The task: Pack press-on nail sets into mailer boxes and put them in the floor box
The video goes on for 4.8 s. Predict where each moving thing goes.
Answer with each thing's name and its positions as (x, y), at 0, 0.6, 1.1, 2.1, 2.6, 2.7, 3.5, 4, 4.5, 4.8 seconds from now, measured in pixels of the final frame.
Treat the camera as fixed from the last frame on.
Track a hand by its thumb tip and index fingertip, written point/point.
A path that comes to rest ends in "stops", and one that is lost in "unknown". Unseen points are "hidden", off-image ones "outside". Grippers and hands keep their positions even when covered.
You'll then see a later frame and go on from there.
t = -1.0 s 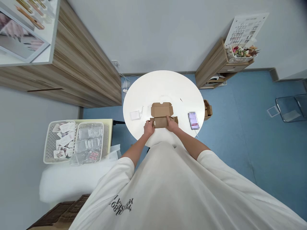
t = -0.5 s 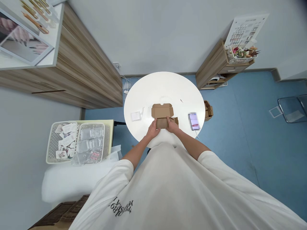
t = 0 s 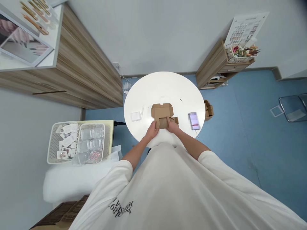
left hand: (158, 128)/(158, 121) (158, 129)/(157, 127) (159, 129)/(160, 121) stops
right hand: (166, 128)/(168, 116) (166, 129)/(168, 116) (166, 128)/(168, 116) (172, 125)/(174, 119) (172, 124)/(171, 119) (171, 125)/(170, 120) (169, 128)/(169, 122) (170, 128)/(170, 126) (170, 129)/(170, 126) (170, 128)/(167, 119)

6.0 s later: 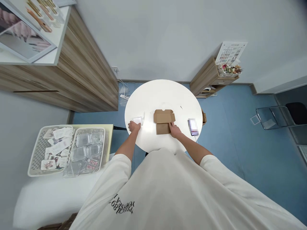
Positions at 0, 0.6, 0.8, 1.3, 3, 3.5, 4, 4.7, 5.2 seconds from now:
foam-wrapped nail set: (137, 121) (148, 117) (161, 115) (170, 128) (179, 128) (179, 128) (179, 128) hidden hidden
left hand: (140, 123)/(134, 122) (145, 118)/(144, 115) (156, 117)/(155, 114) (163, 129)/(164, 127) (160, 121)/(158, 116) (162, 123)/(160, 119) (155, 112)/(159, 115) (158, 132)/(158, 127) (159, 130)/(157, 121)
right hand: (172, 133)/(168, 123) (171, 133)/(168, 123) (171, 133)/(168, 123) (172, 133)/(169, 123) (172, 122)/(172, 118) (173, 121)/(173, 120) (182, 114)/(174, 115) (171, 132)/(171, 128) (173, 129)/(172, 122)

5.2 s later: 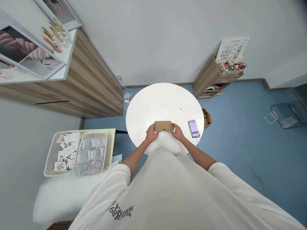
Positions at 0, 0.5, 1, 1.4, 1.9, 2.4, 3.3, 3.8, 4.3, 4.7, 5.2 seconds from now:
brown cardboard mailer box: (164, 126) (163, 123) (163, 123) (163, 123) (163, 123) (163, 126) (162, 132) (166, 129) (187, 126) (209, 125) (222, 122)
left hand: (158, 132)/(156, 124) (156, 123)/(155, 120) (156, 123)/(157, 119) (159, 127)/(156, 119) (158, 131)/(156, 120) (157, 131)/(157, 124) (158, 139)/(157, 132) (162, 136)/(160, 129) (182, 134)/(180, 127) (204, 131)/(202, 124) (218, 123)/(218, 115)
right hand: (171, 131)/(171, 124) (171, 124)/(170, 119) (172, 124)/(170, 120) (169, 129)/(170, 120) (169, 132)/(171, 120) (169, 130)/(172, 121) (169, 138)/(168, 136) (174, 134)/(173, 132) (195, 131)/(194, 128) (216, 130)/(215, 128) (227, 130)/(225, 129)

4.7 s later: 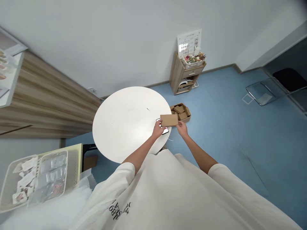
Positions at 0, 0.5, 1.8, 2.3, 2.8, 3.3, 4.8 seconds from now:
brown cardboard mailer box: (169, 120) (178, 114) hidden hidden hidden hidden hidden
left hand: (164, 127)/(163, 120) (174, 116)/(174, 109) (139, 133)/(137, 128) (112, 150)/(111, 144) (97, 159)/(96, 153) (82, 179)/(79, 174) (31, 194)/(28, 188)
right hand: (176, 124)/(177, 122) (186, 122)/(186, 121) (153, 128)/(152, 126) (123, 143)/(124, 141) (107, 152)/(108, 149) (92, 165)/(94, 163) (38, 187)/(36, 186)

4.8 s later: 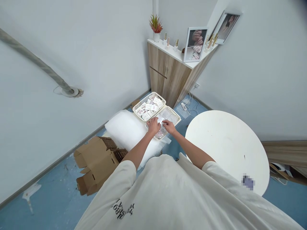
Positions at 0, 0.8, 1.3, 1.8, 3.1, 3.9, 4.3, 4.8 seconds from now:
clear hinged plastic case: (161, 121) (193, 129) (214, 152) (218, 161) (218, 161) (218, 162) stops
left hand: (158, 123)/(159, 119) (191, 133)/(194, 128) (213, 157)/(214, 151) (218, 166)/(218, 161) (215, 169)/(216, 164) (215, 168)/(217, 162) (220, 164)/(220, 160) (220, 160)/(219, 159)
right hand: (164, 124)/(162, 122) (197, 135)/(196, 131) (221, 160)/(218, 155) (224, 170)/(221, 164) (224, 170)/(222, 161) (220, 174)/(221, 166) (227, 172)/(224, 166) (228, 168)/(223, 166)

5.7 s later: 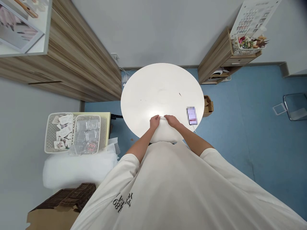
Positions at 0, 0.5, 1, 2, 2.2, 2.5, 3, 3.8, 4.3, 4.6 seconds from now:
right hand: (167, 119)/(163, 118) (167, 120)/(164, 118) (167, 120)/(165, 119) (166, 129)/(165, 124) (165, 128)/(164, 122) (166, 129)/(165, 120) (164, 123)/(161, 117) (94, 136)/(90, 133) (69, 144)/(66, 142) (67, 143)/(65, 141)

